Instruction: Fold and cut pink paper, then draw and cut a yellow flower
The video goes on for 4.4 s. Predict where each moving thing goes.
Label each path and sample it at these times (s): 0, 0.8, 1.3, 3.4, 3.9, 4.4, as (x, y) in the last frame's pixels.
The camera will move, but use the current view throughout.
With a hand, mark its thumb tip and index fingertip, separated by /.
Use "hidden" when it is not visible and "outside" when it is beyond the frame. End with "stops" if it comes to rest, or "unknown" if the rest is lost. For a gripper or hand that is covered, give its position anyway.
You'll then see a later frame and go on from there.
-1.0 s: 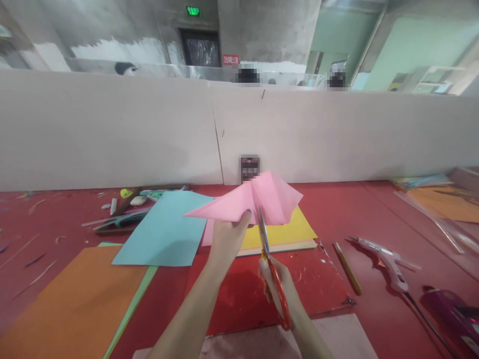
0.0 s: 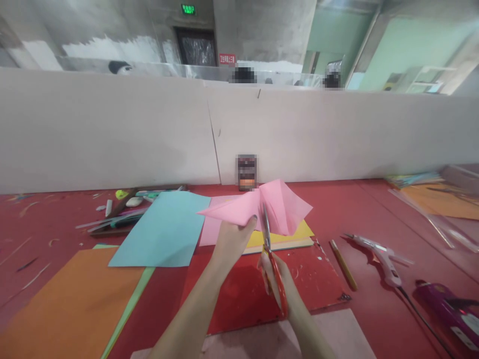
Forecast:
folded pink paper triangle: (239, 209) (241, 210) (249, 215) (259, 220) (262, 222) (255, 215)
red and yellow scissors: (271, 255) (273, 257) (276, 252) hidden (286, 251) (289, 248)
left hand: (253, 218)/(251, 221) (256, 219)/(254, 221) (261, 225)/(259, 227) (270, 232)/(269, 239) (271, 236)/(273, 242) (265, 227)/(264, 227)

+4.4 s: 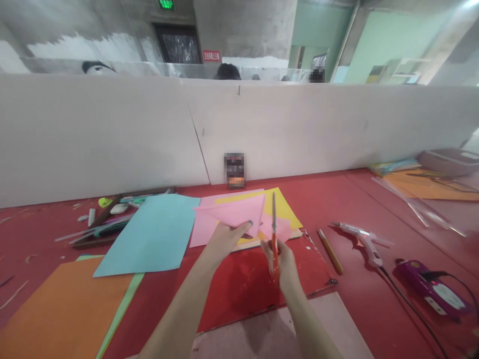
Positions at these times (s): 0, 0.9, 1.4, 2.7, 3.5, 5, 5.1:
folded pink paper triangle: (241, 212) (254, 227) (254, 223) (259, 220) (266, 232) (251, 267) (251, 271)
red and yellow scissors: (275, 242) (263, 243) stops
left hand: (252, 223)/(252, 224) (259, 240)/(258, 237) (251, 218)/(245, 229) (255, 235)/(252, 212) (257, 239)/(266, 221) (250, 223)/(252, 229) (256, 228)/(254, 235)
right hand: (261, 243)/(268, 254) (275, 229)/(271, 238) (273, 233)/(269, 244) (270, 235)/(266, 244) (267, 247)/(267, 226) (260, 245)/(250, 248) (251, 257)/(243, 254)

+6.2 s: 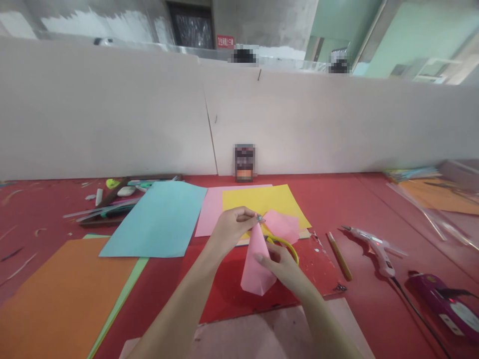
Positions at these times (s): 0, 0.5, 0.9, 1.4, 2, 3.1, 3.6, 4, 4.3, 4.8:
folded pink paper triangle: (257, 262) (257, 262) (258, 261) (259, 259) (255, 243) (254, 243) (258, 244) (261, 251) (268, 246) (261, 244)
left hand: (260, 217)/(259, 221) (257, 210)/(256, 222) (261, 214)/(263, 219) (265, 228)/(255, 236) (261, 231)/(255, 232) (251, 205)/(254, 214) (261, 222)/(254, 228) (267, 236)/(255, 239) (265, 245)/(258, 242) (257, 254)/(256, 253)
right hand: (256, 255)/(254, 259) (255, 256)/(250, 255) (256, 253)/(252, 253) (257, 251)/(253, 250) (258, 249)/(261, 252) (259, 253)/(270, 259) (260, 248)/(263, 252) (267, 240)/(263, 242) (273, 235)/(270, 240) (263, 245)/(261, 242)

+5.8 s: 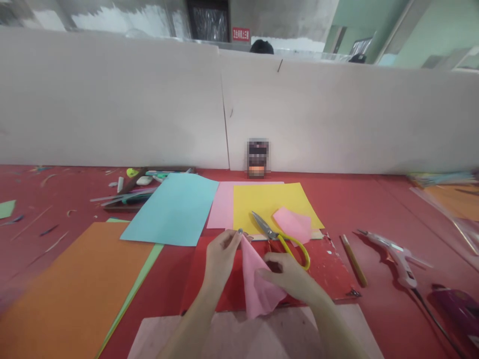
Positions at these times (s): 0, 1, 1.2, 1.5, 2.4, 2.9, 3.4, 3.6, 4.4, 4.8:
folded pink paper triangle: (257, 279) (261, 252) (257, 247) (259, 246) (260, 244) (258, 245) (258, 241) (260, 244) (258, 243) (254, 241)
left hand: (242, 232)/(247, 238) (262, 249)/(261, 243) (258, 245)/(257, 242) (260, 246)/(256, 244) (233, 226)/(235, 228) (241, 231)/(242, 230) (234, 225)/(250, 222) (241, 232)/(248, 225) (239, 230)/(247, 231) (253, 239)/(254, 237)
right hand: (261, 271)/(274, 277) (266, 254)/(267, 257) (266, 254)/(265, 252) (269, 246)/(270, 239) (272, 245)/(274, 242) (270, 246)/(273, 249) (283, 249)/(271, 248) (281, 251)/(270, 247) (282, 253)/(268, 249) (282, 248)/(270, 244)

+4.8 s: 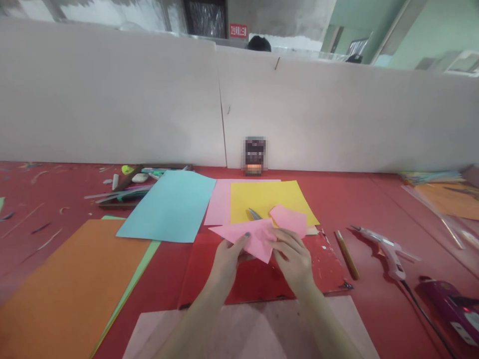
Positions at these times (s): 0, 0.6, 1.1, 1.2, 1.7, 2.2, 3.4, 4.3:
left hand: (249, 235)/(250, 234) (250, 234)/(249, 232) (247, 234)/(249, 231) (248, 234)/(249, 230) (231, 226)/(236, 225) (240, 229)/(245, 228) (253, 235)/(252, 227) (253, 238)/(251, 233)
right hand: (278, 244)/(266, 240) (272, 235)/(269, 239) (266, 241)/(276, 254) (267, 241)/(277, 254) (268, 239)/(277, 253) (270, 238)/(278, 253) (268, 240)/(270, 247) (272, 236)/(270, 243)

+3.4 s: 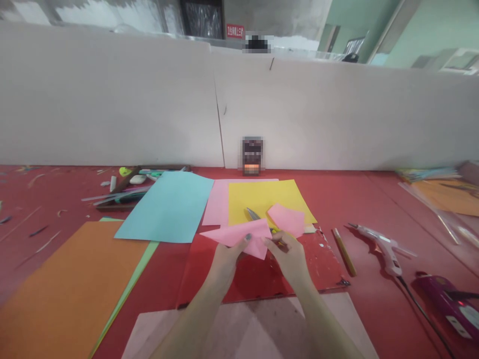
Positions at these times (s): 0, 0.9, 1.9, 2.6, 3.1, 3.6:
folded pink paper triangle: (245, 236) (247, 239) (236, 232) (237, 232) (235, 231) (237, 196)
red and yellow scissors: (255, 216) (255, 216) (255, 216) (266, 238) (272, 236) (291, 221)
pink paper offcut: (287, 219) (287, 219) (286, 214) (330, 184) stops
left hand: (250, 235)/(249, 227) (250, 238)/(248, 232) (239, 230)/(236, 228) (239, 230)/(236, 228) (236, 228)/(234, 227) (239, 196)/(235, 192)
right hand: (265, 239)/(267, 246) (268, 235)/(267, 242) (294, 218)/(297, 224) (279, 252)/(277, 242) (279, 248)/(276, 235) (278, 227)/(277, 235)

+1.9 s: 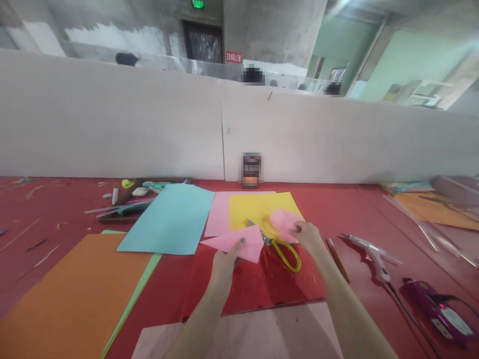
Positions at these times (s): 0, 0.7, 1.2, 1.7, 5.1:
folded pink paper triangle: (239, 242) (240, 242) (238, 241) (241, 207) (241, 205)
red and yellow scissors: (272, 243) (271, 243) (273, 242) (284, 231) hidden
pink paper offcut: (285, 224) (324, 196) stops
left hand: (243, 239)/(239, 239) (242, 240)/(239, 239) (240, 238)/(237, 238) (243, 207)/(240, 203) (247, 205)/(241, 197)
right hand: (293, 229)/(296, 234) (280, 261)/(278, 251) (280, 258)/(276, 245) (279, 236)/(278, 244) unknown

